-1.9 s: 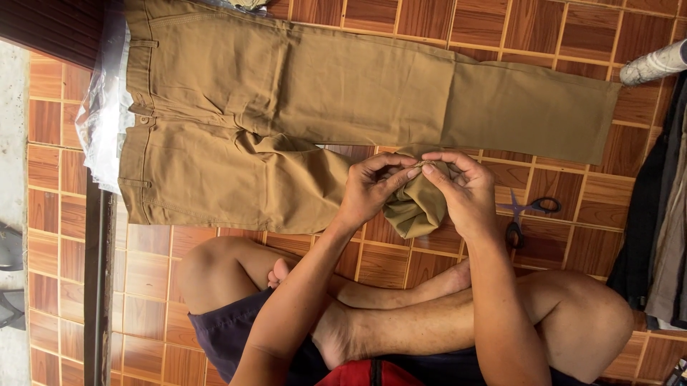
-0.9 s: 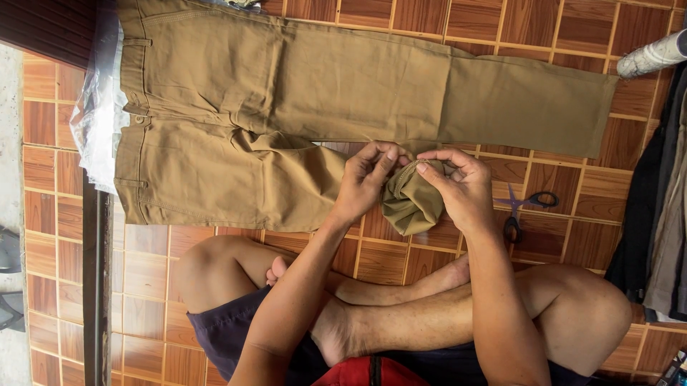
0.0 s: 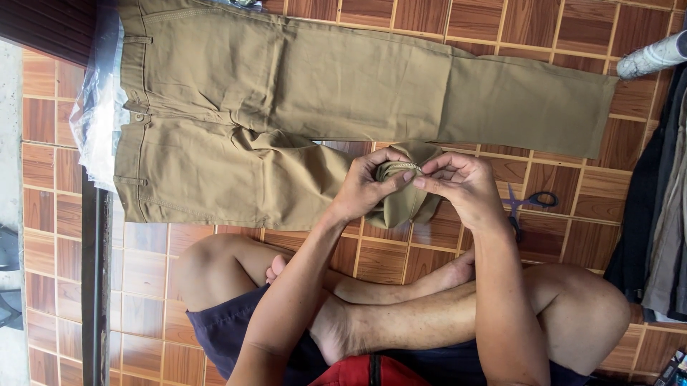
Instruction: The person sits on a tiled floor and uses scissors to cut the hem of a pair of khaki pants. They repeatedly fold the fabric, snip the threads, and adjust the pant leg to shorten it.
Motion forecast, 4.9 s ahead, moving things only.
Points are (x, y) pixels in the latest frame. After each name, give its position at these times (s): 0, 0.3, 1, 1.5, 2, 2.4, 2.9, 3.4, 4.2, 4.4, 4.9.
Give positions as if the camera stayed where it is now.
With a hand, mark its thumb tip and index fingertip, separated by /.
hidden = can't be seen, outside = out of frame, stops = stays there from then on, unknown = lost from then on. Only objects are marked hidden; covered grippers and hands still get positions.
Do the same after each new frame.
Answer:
khaki pants: (303, 109) (301, 110) (286, 162) (272, 199) (288, 189) (303, 160) (303, 161) (303, 157) (302, 160) stops
black-handled scissors: (522, 206) (522, 206) (490, 252) (477, 252) (485, 250) (483, 302) (482, 282) (482, 277) (466, 317) (467, 317) (475, 317)
left hand: (418, 176)/(417, 164) (411, 173)/(410, 163) (427, 207)/(425, 183) (438, 232)/(431, 213) (427, 227)/(422, 213) (425, 222)/(420, 211) (438, 226)/(435, 209) (416, 204)/(417, 195) (422, 231)/(419, 222) (422, 232)/(423, 222) (420, 237)/(423, 225)
right hand: (413, 182)/(422, 170) (437, 185)/(443, 164) (475, 242)/(514, 212) (479, 231)/(494, 221) (470, 207)/(473, 208) (434, 224)/(470, 207) (426, 214)/(465, 200) (430, 211)/(468, 198) (445, 277)/(463, 253) (444, 281)/(463, 258) (450, 280)/(471, 259)

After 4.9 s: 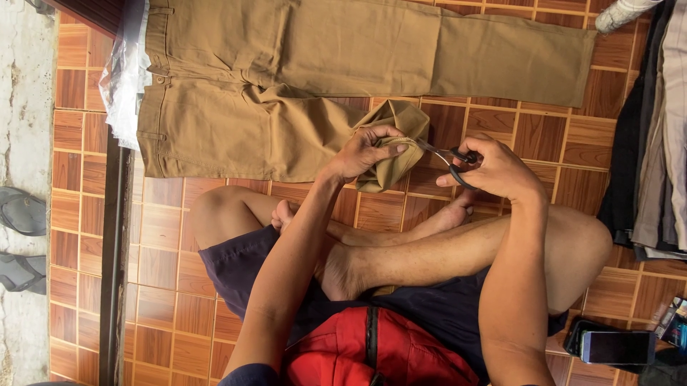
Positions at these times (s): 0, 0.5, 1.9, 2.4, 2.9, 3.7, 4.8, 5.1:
black-handled scissors: (447, 159) (447, 132) (442, 134) (449, 168) (441, 168) (439, 163) (442, 166) (436, 167)
left hand: (409, 148)/(412, 138) (413, 152)/(413, 146) (417, 162)/(419, 156) (409, 154)/(410, 146) (410, 157)/(412, 147) (411, 156)/(412, 148) (411, 159)/(413, 149) (413, 163)/(415, 151)
right hand: (438, 189)/(458, 173) (421, 156)/(423, 142) (418, 152)/(424, 147) (442, 201)/(460, 183) (431, 200)/(452, 184) (430, 196)/(451, 180) (437, 191)/(451, 181) (427, 205)/(447, 186)

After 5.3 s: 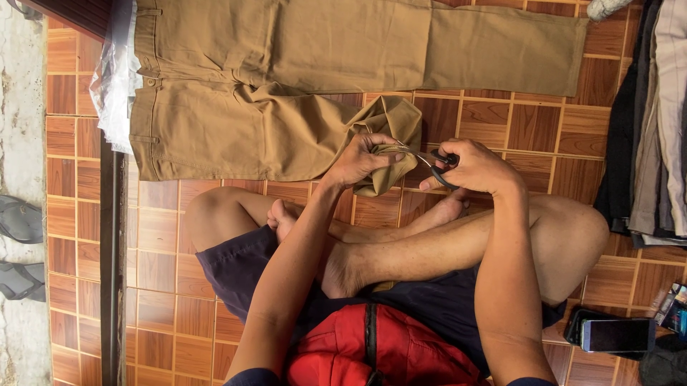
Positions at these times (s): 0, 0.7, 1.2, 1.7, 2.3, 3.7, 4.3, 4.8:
khaki pants: (301, 78) (299, 78) (284, 85) (275, 92) (276, 89) (271, 82) (267, 85) (265, 84)
black-handled scissors: (428, 160) (456, 130) (500, 140) stops
left hand: (405, 158)/(408, 147) (405, 154)/(406, 143) (350, 173)/(346, 154) (415, 236)/(414, 208) (376, 172)/(376, 169) (370, 164)/(384, 169) (376, 166)/(381, 159) (384, 181)/(384, 166)
right hand: (422, 195)/(442, 177) (428, 142)/(451, 148) (479, 175)/(507, 169) (392, 185)/(413, 164) (380, 204)/(381, 190) (427, 154)/(425, 171) (390, 177)/(408, 149) (389, 183)/(393, 166)

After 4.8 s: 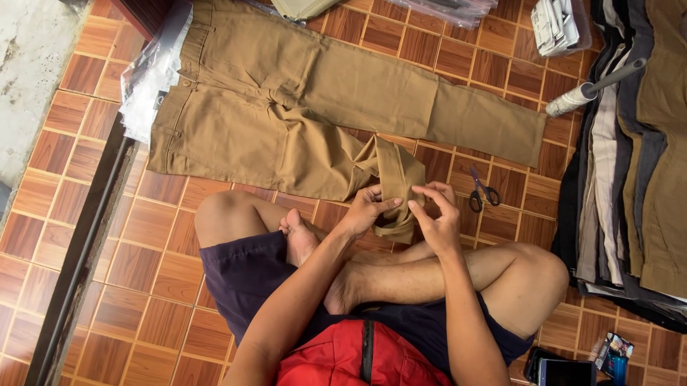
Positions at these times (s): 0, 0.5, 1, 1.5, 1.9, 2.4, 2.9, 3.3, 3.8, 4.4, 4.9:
khaki pants: (322, 105) (327, 110) (339, 109) (354, 112) (361, 120) (333, 123) (343, 128) (353, 122) (360, 121) (347, 116) (341, 109)
left hand: (405, 201)/(404, 190) (397, 203)/(394, 183) (410, 203)/(409, 188) (394, 190)/(389, 190) (418, 150)/(437, 129) (458, 49)/(468, 27) (529, 119)/(491, 20) (454, 181)/(461, 174) (475, 241)/(510, 222) (409, 223)/(415, 189) (357, 194)/(359, 171)
right hand: (410, 202)/(415, 189) (493, 182)/(483, 201) (445, 209)/(438, 200) (468, 202)/(488, 195) (501, 180)/(517, 157) (542, 105)/(566, 106) (574, 113)/(561, 125) (532, 162)/(515, 178) (557, 162)/(551, 179) (511, 231)/(509, 230) (562, 177)/(570, 177)

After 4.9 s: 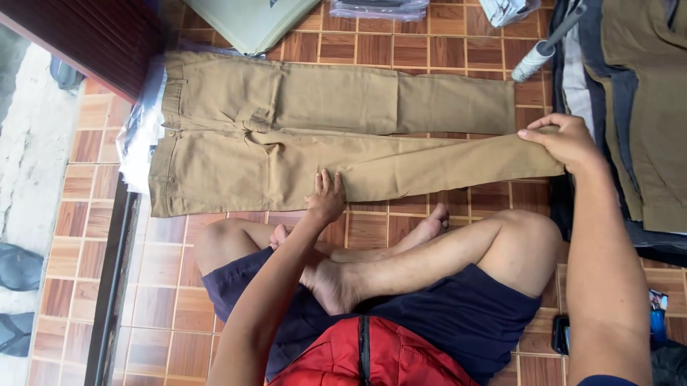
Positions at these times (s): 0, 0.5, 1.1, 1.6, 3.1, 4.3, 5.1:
khaki pants: (301, 120) (298, 124) (306, 118) (313, 106) (282, 137) stops
left hand: (337, 196)/(336, 174) (329, 189)/(338, 183) (373, 210)/(369, 181) (373, 154)/(368, 146) (337, 174)/(340, 182) (368, 218)/(369, 195) (345, 191)/(352, 186)
right hand: (520, 135)/(528, 133) (528, 149)/(533, 137) (505, 131)/(523, 122) (428, 124)/(425, 103) (404, 192)/(397, 194) (391, 206)/(393, 194) (392, 202)/(398, 194)

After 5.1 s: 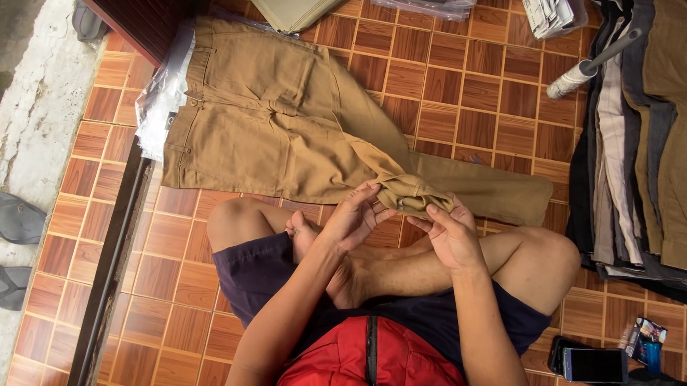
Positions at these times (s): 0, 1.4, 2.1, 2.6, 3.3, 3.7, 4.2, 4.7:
khaki pants: (320, 124) (320, 126) (316, 125) (316, 119) (330, 89) (331, 85) (329, 92) (330, 93)
left hand: (378, 188)/(385, 184) (393, 219)/(393, 197) (381, 217)/(389, 192) (389, 157)/(387, 150) (426, 130)/(418, 124) (410, 108)/(403, 107) (414, 107)/(413, 110) (402, 124)/(407, 105)
right hand: (427, 206)/(433, 198) (440, 202)/(429, 203) (403, 212)/(398, 196) (434, 139)/(428, 130) (433, 125)/(444, 106) (423, 127)/(436, 113) (435, 118)/(445, 111) (445, 131)/(436, 105)

